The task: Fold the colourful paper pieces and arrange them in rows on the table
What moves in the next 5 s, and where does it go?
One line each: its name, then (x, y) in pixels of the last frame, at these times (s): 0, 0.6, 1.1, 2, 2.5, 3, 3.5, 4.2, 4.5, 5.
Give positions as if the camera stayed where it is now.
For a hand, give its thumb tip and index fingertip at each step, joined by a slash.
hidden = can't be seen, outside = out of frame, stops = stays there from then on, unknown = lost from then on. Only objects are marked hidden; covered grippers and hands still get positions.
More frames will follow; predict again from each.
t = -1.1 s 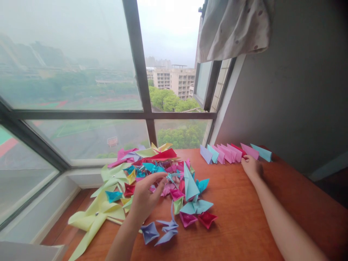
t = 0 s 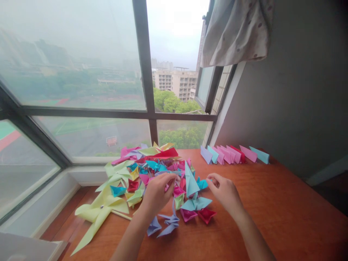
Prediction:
light blue paper plane: (190, 182) (190, 182) (191, 181) (197, 186) (202, 190) (256, 151) (247, 153) stops
red paper plane: (166, 154) (166, 154) (166, 154) (166, 154) (166, 154) (166, 154) (166, 154) (166, 154) (166, 155) (175, 153)
left hand: (173, 182)/(179, 181) (176, 183)/(181, 182) (176, 183)/(181, 181) (178, 184)/(179, 179) (180, 185)/(182, 181) (180, 182)/(182, 181) (181, 183)/(183, 183) (186, 198)/(190, 200) (185, 197)/(189, 200) (185, 194)/(190, 194)
right hand: (208, 181)/(207, 182) (197, 186)/(196, 179) (201, 183)/(198, 178) (219, 188)/(214, 187) (220, 194)/(219, 199) (261, 162)/(260, 163) (250, 161)/(250, 158) (188, 153)/(187, 152) (176, 154)/(175, 150) (186, 152)/(185, 152)

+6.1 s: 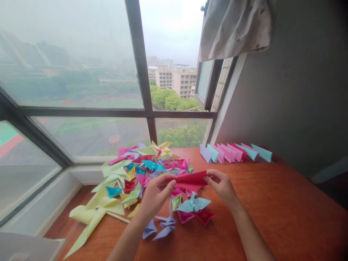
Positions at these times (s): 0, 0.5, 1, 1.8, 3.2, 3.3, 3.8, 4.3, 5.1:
red paper plane: (191, 181) (189, 178) (190, 180) (256, 148) (256, 153) stops
pale green paper plane: (147, 151) (147, 151) (147, 151) (147, 151) (147, 151) (147, 151) (146, 151) (145, 153) (193, 177)
left hand: (176, 182)/(177, 179) (173, 182)/(175, 178) (176, 185)/(179, 183) (178, 185)/(180, 183) (178, 184)/(181, 185) (178, 187)/(183, 187) (181, 198)/(186, 202) (182, 199)/(187, 202) (173, 178)/(175, 170)
right hand: (204, 177)/(202, 177) (203, 180)/(201, 178) (204, 179)/(201, 180) (261, 158)/(261, 159) (197, 156)/(195, 156) (186, 157)/(183, 157) (151, 151)/(150, 155) (152, 150)/(150, 155) (205, 176)/(205, 169)

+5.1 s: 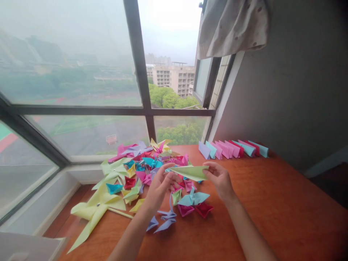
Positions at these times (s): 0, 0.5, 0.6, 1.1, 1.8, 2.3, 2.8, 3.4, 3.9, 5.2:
pale green paper plane: (192, 173) (192, 177) (193, 177) (191, 174) (202, 159) (200, 147) (198, 150) stops
left hand: (174, 173)/(175, 166) (178, 176)/(177, 172) (179, 178)/(179, 174) (178, 177)/(178, 175) (181, 179)/(179, 168) (181, 181)/(181, 170) (183, 183)/(184, 173) (184, 184)/(186, 177) (183, 184)/(186, 178) (173, 191)/(177, 186)
right hand: (204, 171)/(204, 165) (206, 176)/(206, 175) (207, 176)/(208, 175) (205, 174)/(203, 174) (207, 170)/(206, 174) (205, 155)/(206, 157) (202, 157)/(205, 158) (203, 157)/(203, 159) (205, 161)/(206, 160) (208, 177)/(206, 179)

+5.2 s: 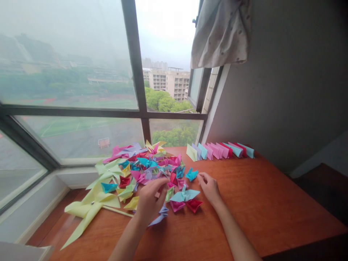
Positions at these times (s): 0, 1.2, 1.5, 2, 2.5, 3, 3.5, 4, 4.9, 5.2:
light blue paper crane: (184, 195) (183, 198) (185, 197) (206, 183) (212, 180) (212, 180) (212, 179) (204, 165) (200, 163) (200, 163)
left hand: (165, 186)/(170, 182) (159, 205)/(166, 202) (156, 202)/(163, 199) (165, 215)/(173, 209) (167, 222)/(177, 220) (168, 224)/(178, 221) stops
right hand: (199, 175)/(197, 177) (198, 193)/(195, 191) (199, 192)/(197, 190) (221, 183)/(219, 180) (225, 182)/(223, 179) (223, 179)/(221, 175) (213, 183)/(216, 187) (207, 167)/(208, 168) (204, 165)/(205, 167) (203, 165)/(205, 166)

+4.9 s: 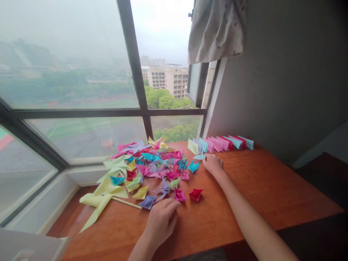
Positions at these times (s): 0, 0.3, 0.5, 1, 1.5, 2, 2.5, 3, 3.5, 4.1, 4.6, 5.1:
turquoise paper crane: (194, 167) (194, 167) (194, 167) (192, 167) (189, 199) (184, 206) (188, 207) (186, 206) (186, 206) (182, 197) (187, 199) (193, 193)
left hand: (173, 212)/(182, 209) (173, 212)/(182, 208) (173, 212)/(182, 208) (173, 212)/(182, 210) (185, 205)/(190, 207) (187, 208)/(187, 210) (188, 212)/(188, 213) (183, 209)/(181, 216) (175, 210)/(175, 213) (179, 201)/(177, 207) (185, 208)/(182, 214) (187, 211)/(181, 221)
right hand: (205, 158)/(206, 159) (204, 158)/(205, 159) (205, 159)/(207, 160) (195, 167)/(197, 171) (196, 204)/(193, 205) (193, 217)/(191, 202) (191, 204)/(190, 210) (194, 200)/(195, 204) (198, 196)/(197, 205) (191, 213)/(192, 208) (193, 202)/(195, 210) (200, 197)/(200, 203)

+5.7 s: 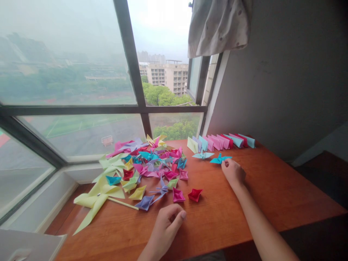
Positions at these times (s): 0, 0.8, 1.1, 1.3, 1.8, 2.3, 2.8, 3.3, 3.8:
turquoise paper crane: (220, 159) (217, 154) stops
lavender paper crane: (162, 190) (162, 190) (162, 190) (162, 190) (162, 190) (162, 190) (162, 190) (162, 189) (175, 185)
left hand: (186, 211)/(183, 225) (185, 210)/(184, 224) (185, 211)/(184, 225) (185, 211)/(184, 225) (185, 211)/(184, 225) (185, 210)/(184, 224) (166, 200)/(168, 199) (158, 198)/(160, 199) (172, 199)/(174, 194)
right hand: (224, 162)/(224, 165) (220, 157)/(219, 158) (219, 157)/(219, 158) (218, 157)/(218, 158) (218, 157)/(218, 158) (214, 160)/(213, 162) (193, 177)/(190, 181) (193, 176)/(191, 179) (179, 211)/(170, 193)

